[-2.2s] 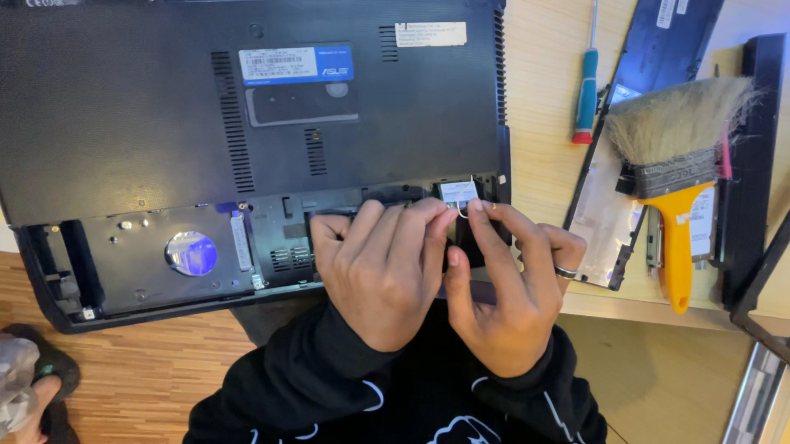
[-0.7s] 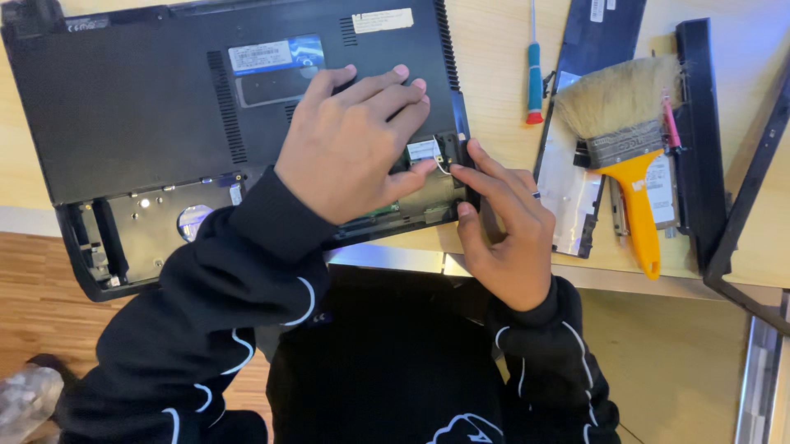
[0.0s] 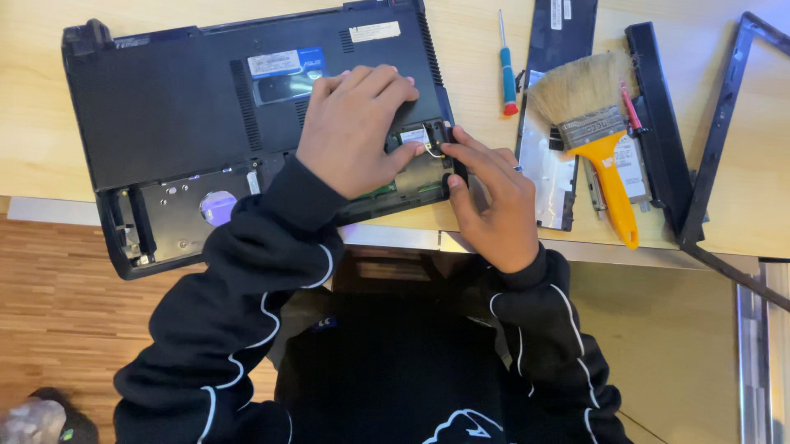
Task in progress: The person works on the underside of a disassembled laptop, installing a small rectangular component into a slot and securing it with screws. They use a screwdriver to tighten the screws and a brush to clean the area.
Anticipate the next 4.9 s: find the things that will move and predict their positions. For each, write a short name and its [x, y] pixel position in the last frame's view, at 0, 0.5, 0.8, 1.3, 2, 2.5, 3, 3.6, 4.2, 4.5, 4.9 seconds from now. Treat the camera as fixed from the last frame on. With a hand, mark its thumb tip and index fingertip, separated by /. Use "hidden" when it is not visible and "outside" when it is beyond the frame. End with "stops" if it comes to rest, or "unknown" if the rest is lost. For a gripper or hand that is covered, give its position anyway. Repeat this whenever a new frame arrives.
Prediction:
teal screwdriver with red cap: [507, 70] [507, 70] [507, 70] [507, 70] [507, 70] [507, 70] [507, 70] [585, 62] [668, 172] [613, 154] [570, 173]
small magnet with cluster of screws: [520, 81] [520, 81] [520, 81] [520, 81] [520, 81] [520, 81] [520, 81] [520, 81] [545, 89] [518, 135] [494, 181]
left hand: [421, 145]/[411, 101] [417, 144]/[404, 57] [408, 136]/[402, 53] [406, 137]/[402, 64] [407, 140]/[401, 71] [401, 136]/[392, 82] [415, 145]/[423, 94] [487, 119]/[480, 106] [529, 94]/[530, 85] [509, 132]/[514, 125] [487, 166]/[499, 178]
right hand: [453, 173]/[445, 148] [457, 168]/[447, 142] [461, 164]/[449, 137] [459, 167]/[454, 125] [559, 180]/[571, 128] [543, 132]/[545, 94] [588, 97]/[591, 75] [589, 91]/[599, 70] [626, 206]/[614, 181] [570, 176]/[553, 155] [507, 176]/[498, 155]

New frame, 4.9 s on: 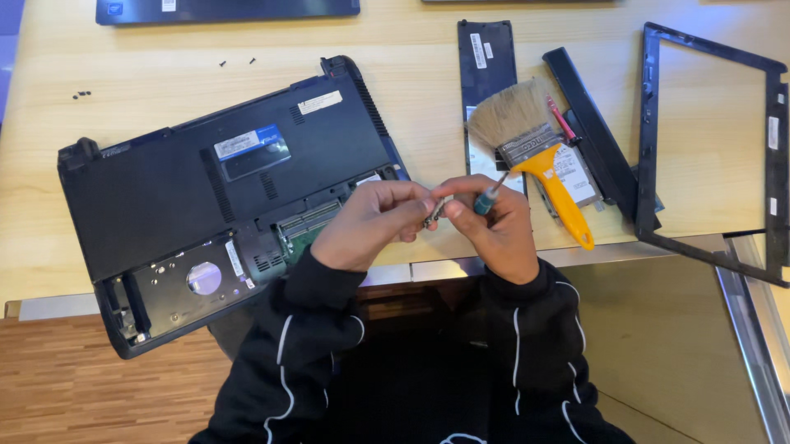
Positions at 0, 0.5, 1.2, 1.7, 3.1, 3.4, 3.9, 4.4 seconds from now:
teal screwdriver with red cap: [489, 196] [529, 179] [479, 165] [456, 154] [438, 208] [471, 121] [433, 121] [433, 121]
red screwdriver: [560, 120] [560, 120] [560, 120] [560, 120] [560, 120] [560, 120] [560, 112] [590, 93]
small magnet with cluster of screws: [436, 212] [463, 194] [457, 193] hidden [432, 154] stops
left hand: [429, 200]/[444, 207] [437, 218]/[438, 205] [408, 204]/[422, 213] [374, 217]/[386, 220] [309, 256]/[316, 254] [319, 261]/[322, 257] [313, 264]/[314, 262] [294, 259]/[296, 261]
right hand: [445, 206]/[436, 189] [481, 191]/[471, 188] [461, 191]/[451, 190] [442, 158]/[449, 157] [444, 217]/[437, 195] [472, 125]/[473, 119] [556, 108]/[567, 105] [618, 111]/[617, 92]

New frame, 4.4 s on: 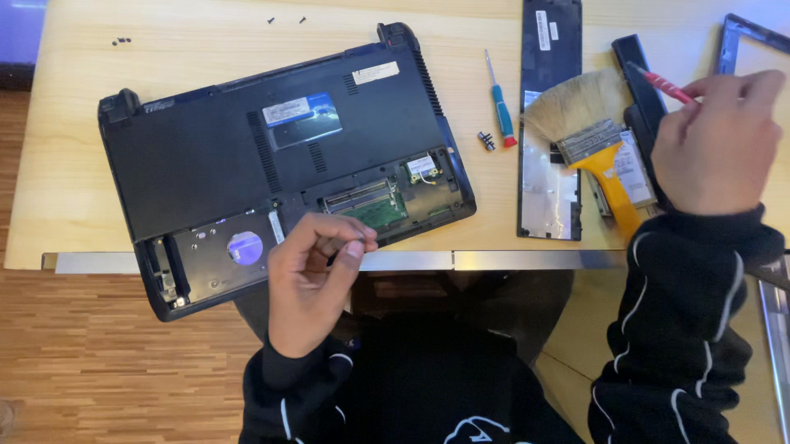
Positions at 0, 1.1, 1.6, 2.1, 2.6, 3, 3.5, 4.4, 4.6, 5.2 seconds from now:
red screwdriver: [669, 89] [461, 265] [445, 266] [460, 278] [468, 247] [492, 187] [441, 174] [420, 171] [417, 172] [411, 176]
left hand: [357, 242]/[359, 244] [398, 283]/[396, 281] [386, 279]/[382, 283] [401, 278]/[399, 280] [379, 241]/[386, 231] [360, 186]/[398, 175] [361, 185]/[393, 176] [372, 185]/[389, 184] [373, 187]/[390, 183] [369, 189]/[392, 178]
right hand: [698, 112]/[700, 91] [518, 234]/[497, 237] [476, 264]/[463, 236] [464, 287]/[463, 279] [478, 248]/[463, 258] [492, 188]/[490, 186] [445, 173]/[452, 166] [424, 166]/[446, 161] [425, 166]/[446, 162] [417, 165]/[450, 171]

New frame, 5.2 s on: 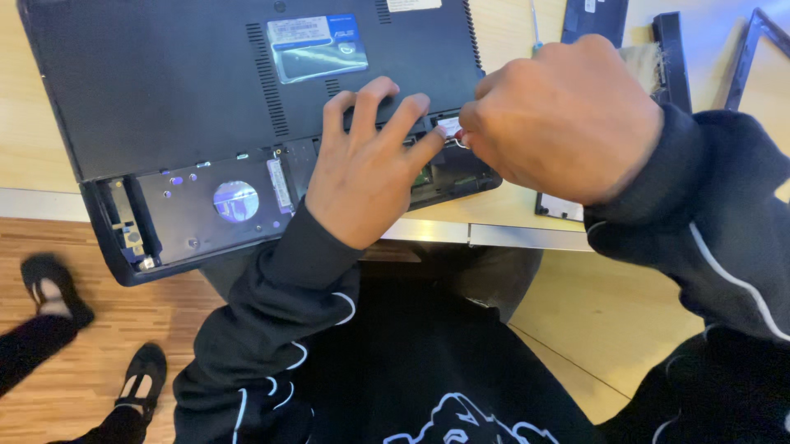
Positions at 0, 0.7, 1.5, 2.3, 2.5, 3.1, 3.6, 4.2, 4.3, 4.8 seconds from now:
left hand: [401, 144]/[435, 134] [403, 138]/[437, 135] [405, 138]/[446, 132] [414, 139]/[447, 126] [411, 139]/[444, 130] [398, 142]/[446, 123] [407, 145]/[437, 141] [403, 140]/[444, 127] [400, 143]/[442, 126] [404, 140]/[446, 120]
right hand: [465, 122]/[502, 134] [471, 129]/[477, 122] [454, 126]/[509, 128] [472, 121]/[472, 123] [466, 110]/[478, 135] [451, 112]/[482, 136] [442, 147]/[479, 127] [470, 132]/[471, 127] [464, 114]/[492, 142] [449, 122]/[478, 146]

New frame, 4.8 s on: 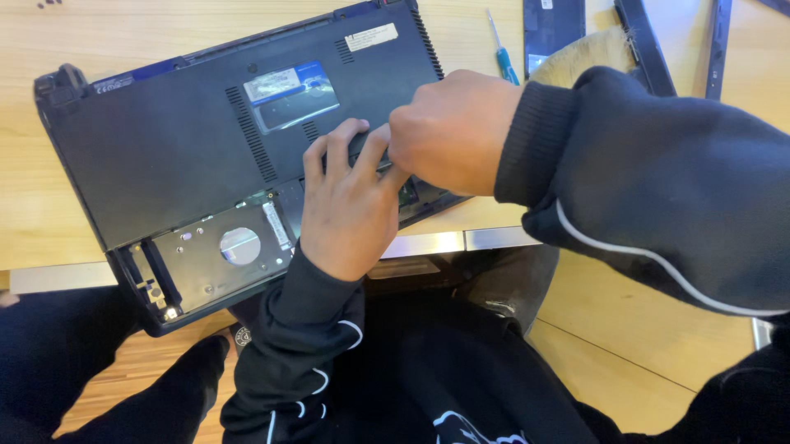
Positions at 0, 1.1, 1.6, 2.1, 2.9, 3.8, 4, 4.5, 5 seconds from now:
black ASUS laptop: [253, 164] [220, 184] [282, 153] stops
red screwdriver: hidden [519, 37] [451, 78] [514, 66] [559, 147] [512, 197] [513, 204] [503, 230] [572, 51]
small magnet with cluster of screws: hidden [442, 85] [463, 73] [486, 60] [520, 182] [485, 207] [485, 213] [474, 229] [544, 58]
left hand: [379, 167]/[413, 143] [190, 286]/[85, 262] [225, 243]/[141, 198] [293, 227]/[259, 183] [511, 193]/[506, 184] [477, 212]/[484, 197] [468, 231]/[474, 211] [453, 226]/[467, 225] [367, 237]/[366, 246]
right hand: [420, 142]/[450, 160] [504, 59]/[521, 22] [463, 89]/[451, 61] [499, 70]/[484, 54] [530, 177]/[487, 172] [470, 206]/[464, 189] [465, 210]/[460, 190] [460, 222]/[456, 209] [547, 60]/[556, 49]

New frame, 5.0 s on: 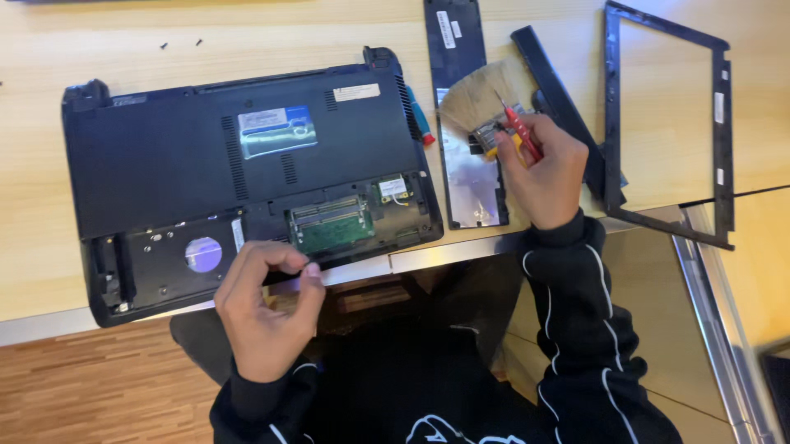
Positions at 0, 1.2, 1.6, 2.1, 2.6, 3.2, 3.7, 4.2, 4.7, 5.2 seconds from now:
red screwdriver: [518, 128] [386, 278] [368, 290] [372, 288] [459, 215] [466, 164] [433, 184] [419, 182] [407, 187] hidden
left hand: [306, 261]/[304, 270] [289, 277]/[293, 261] [311, 280]/[317, 264] [334, 284]/[337, 273] [350, 261]/[351, 240] [410, 205]/[404, 192] [387, 184]/[383, 186] [383, 190]/[377, 193] stops
right hand: [496, 133]/[507, 125] [373, 286]/[370, 266] [350, 294]/[346, 282] [385, 287]/[361, 295] [454, 218]/[445, 205] [467, 165]/[460, 155] [438, 180]/[440, 173] [428, 175]/[436, 175] [417, 179]/[437, 183] [427, 167]/[435, 178]

